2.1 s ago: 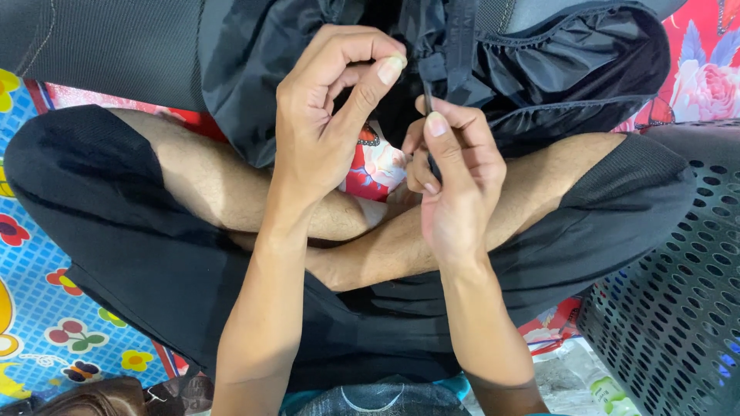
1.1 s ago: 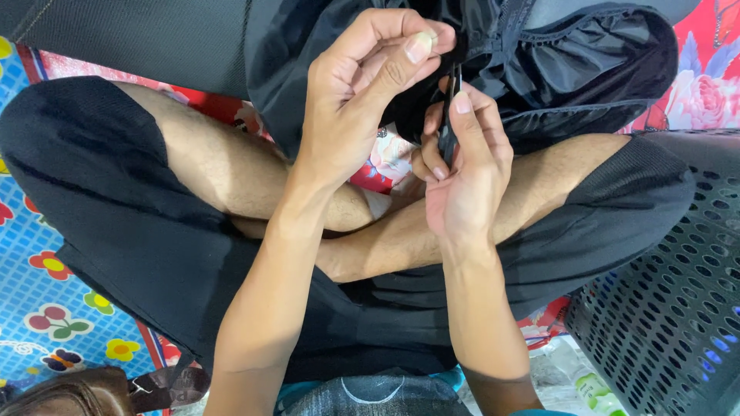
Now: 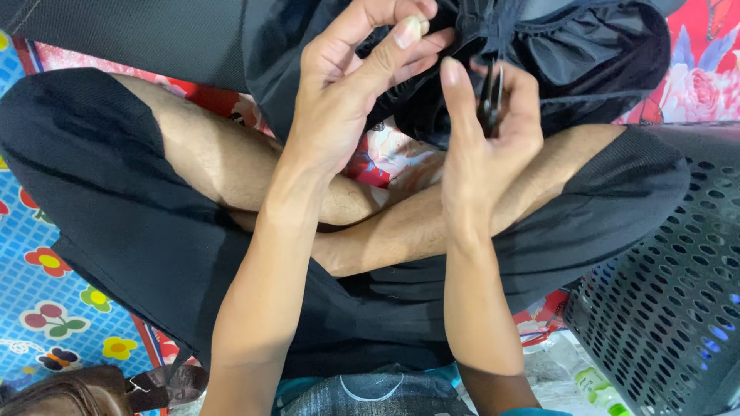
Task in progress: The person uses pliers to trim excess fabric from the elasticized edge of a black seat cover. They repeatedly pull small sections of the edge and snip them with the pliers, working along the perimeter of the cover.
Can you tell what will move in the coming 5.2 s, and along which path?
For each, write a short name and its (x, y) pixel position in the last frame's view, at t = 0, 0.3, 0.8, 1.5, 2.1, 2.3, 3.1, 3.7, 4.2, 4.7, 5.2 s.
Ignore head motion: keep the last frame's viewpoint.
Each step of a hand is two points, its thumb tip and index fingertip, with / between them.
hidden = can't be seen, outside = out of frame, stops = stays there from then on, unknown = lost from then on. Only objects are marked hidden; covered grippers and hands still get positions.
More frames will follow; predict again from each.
black fabric seat cover: (486, 46) (464, 78) (506, 48) (521, 63) (496, 46) (492, 45) (508, 49) (514, 49) (513, 51) (517, 51) (538, 62)
black thread snips: (491, 98) (516, 61) (448, 7) (445, 24) (408, 69) (401, 64) (409, 59) (418, 56) (422, 53) (421, 54) (482, 73)
left hand: (414, 34)/(424, 25) (388, 39)/(399, 22) (309, 4)/outside (348, 22)/(349, 25) (368, 8)/(363, 22) (364, 7)/(360, 17) (373, 10)/(364, 23) (382, 16)/(372, 28) (379, 19)/(366, 34) (380, 21)/(369, 33) (370, 21)/(365, 32)
right hand: (456, 65)/(467, 72) (476, 55)/(470, 62) (385, 13)/(383, 43) (385, 14)/(388, 46) (416, 79)/(393, 73) (408, 75)/(393, 69) (419, 69)/(401, 74) (430, 65)/(409, 77) (430, 66)/(409, 75) (427, 66)/(413, 72) (429, 50)/(450, 36)

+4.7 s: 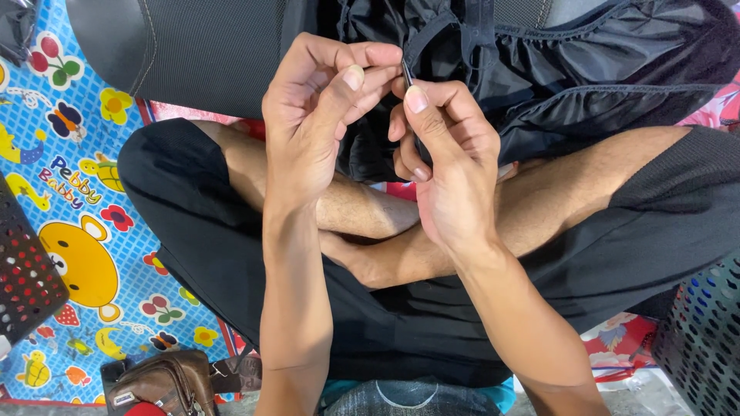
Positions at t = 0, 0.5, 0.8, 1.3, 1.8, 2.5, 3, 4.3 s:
black fabric seat cover: (497, 75) (527, 82) (436, 89) (414, 101) (374, 145) outside outside hidden
black thread snips: (409, 87) (475, 96) (500, 67) (486, 80) (519, 130) outside outside hidden
left hand: (357, 69)/(357, 77) (354, 68)/(356, 75) (287, 112)/(289, 112) (196, 315)/(166, 283) (426, 264)/(445, 279) (177, 313)/(196, 301) (45, 371)/(73, 341) outside
right hand: (414, 97)/(405, 103) (421, 81)/(441, 66) (453, 65)/(455, 77) (433, 86)/(437, 95) (408, 132)/(402, 140) outside outside unknown

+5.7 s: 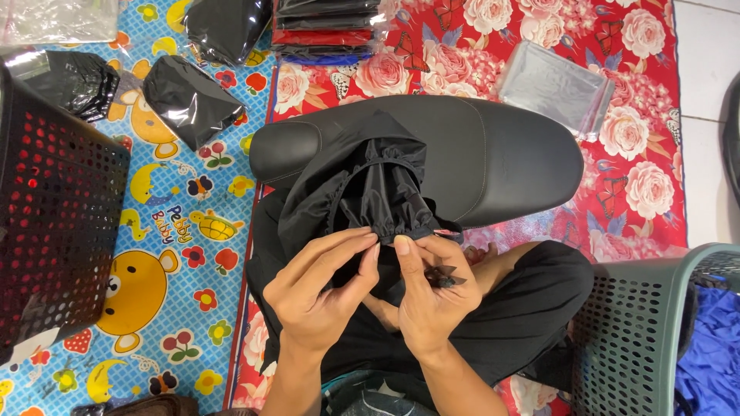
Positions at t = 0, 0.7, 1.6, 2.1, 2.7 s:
black fabric seat cover: (364, 185) (358, 193) (368, 207) (367, 190) (367, 210)
black thread snips: (442, 276) (441, 260) (465, 234) (456, 243) (468, 234)
left hand: (377, 243)/(370, 237) (371, 238)/(369, 240) (344, 261)/(349, 294) (389, 224)/(391, 224) (206, 249)/(222, 279)
right hand: (401, 241)/(411, 251) (398, 235)/(404, 244) (423, 212)/(430, 216) (410, 223)/(421, 224) (426, 217)/(432, 216)

